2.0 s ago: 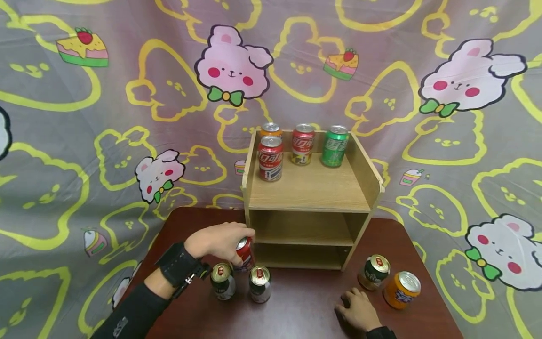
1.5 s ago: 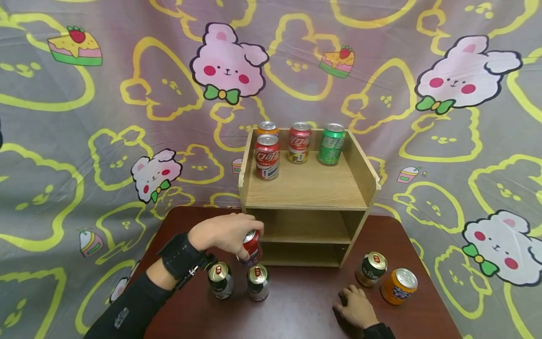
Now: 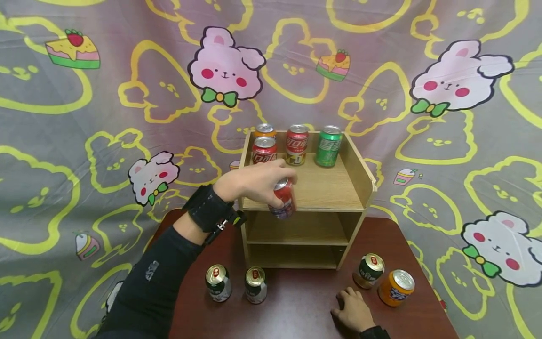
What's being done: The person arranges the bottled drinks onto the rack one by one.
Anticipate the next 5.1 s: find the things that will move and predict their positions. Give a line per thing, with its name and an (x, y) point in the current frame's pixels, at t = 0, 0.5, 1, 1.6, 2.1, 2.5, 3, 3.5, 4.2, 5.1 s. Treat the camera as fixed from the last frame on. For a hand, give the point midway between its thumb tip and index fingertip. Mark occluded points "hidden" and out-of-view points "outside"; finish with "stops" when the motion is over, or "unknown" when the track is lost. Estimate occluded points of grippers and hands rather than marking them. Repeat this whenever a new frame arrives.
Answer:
red Coca-Cola can: (282, 200) (288, 189) (291, 185) (292, 183) (291, 183) (290, 182) (292, 179) (292, 177) (294, 173) (295, 169)
left hand: (288, 195) (296, 182) (302, 178) (305, 175) (305, 175) (303, 177) (305, 173) (305, 170) (307, 168) (306, 164)

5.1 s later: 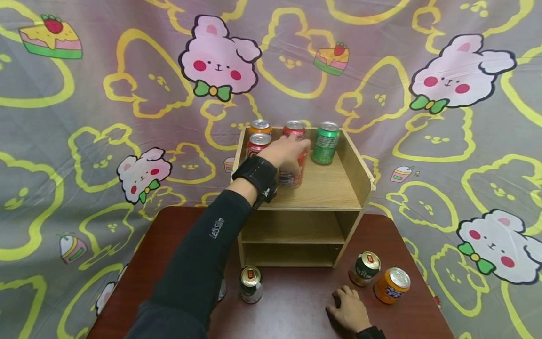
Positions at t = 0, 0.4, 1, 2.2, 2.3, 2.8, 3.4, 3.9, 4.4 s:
left hand: (303, 163) (304, 160) (306, 160) (309, 152) (309, 151) (309, 150) (311, 143) stops

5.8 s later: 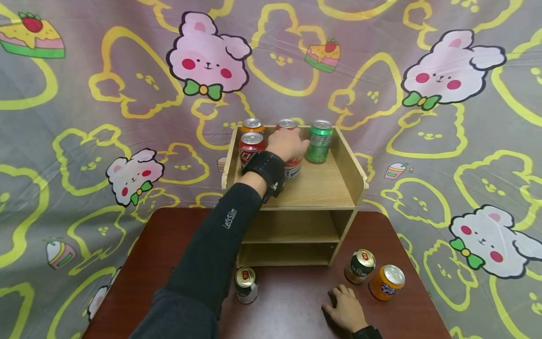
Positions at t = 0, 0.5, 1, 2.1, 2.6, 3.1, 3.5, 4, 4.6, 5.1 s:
left hand: (304, 136) (304, 133) (303, 131) (302, 128) (300, 128) (301, 128) (298, 128) (298, 129) (299, 126) (286, 129)

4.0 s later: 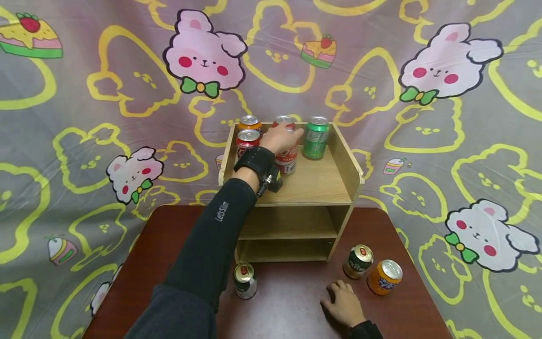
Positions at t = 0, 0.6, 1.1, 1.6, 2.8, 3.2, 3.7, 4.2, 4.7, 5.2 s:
left hand: (294, 126) (296, 123) (283, 126) (260, 174) (211, 268) (212, 276) (213, 275) (214, 275) stops
right hand: (325, 297) (325, 297) (324, 297) (324, 298) (341, 269) (352, 256) (353, 253) (353, 255) (351, 258) (348, 258)

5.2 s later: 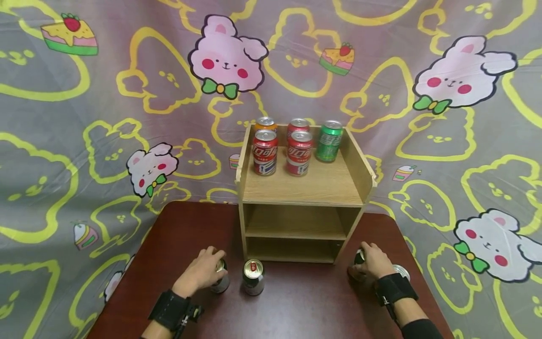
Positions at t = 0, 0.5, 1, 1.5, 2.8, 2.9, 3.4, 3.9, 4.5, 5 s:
dark green can with gold top: (360, 265) (359, 263) (363, 260) (359, 255) (354, 214) (353, 211) (353, 197) (348, 189) (343, 184) (341, 183)
right hand: (357, 260) (356, 261) (360, 256) (354, 252) (350, 212) (350, 208) (349, 192) (342, 182) (335, 174) (333, 170)

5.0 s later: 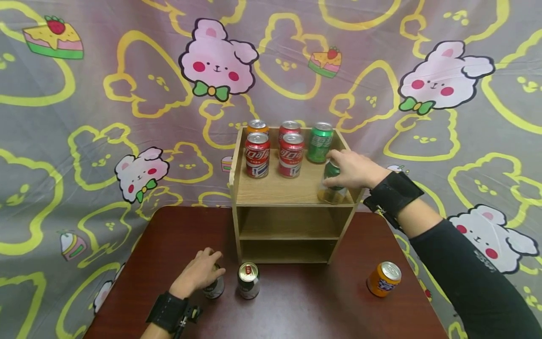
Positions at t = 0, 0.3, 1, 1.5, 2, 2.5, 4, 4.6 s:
right hand: (325, 171) (325, 170) (323, 167) (323, 164) (319, 163) stops

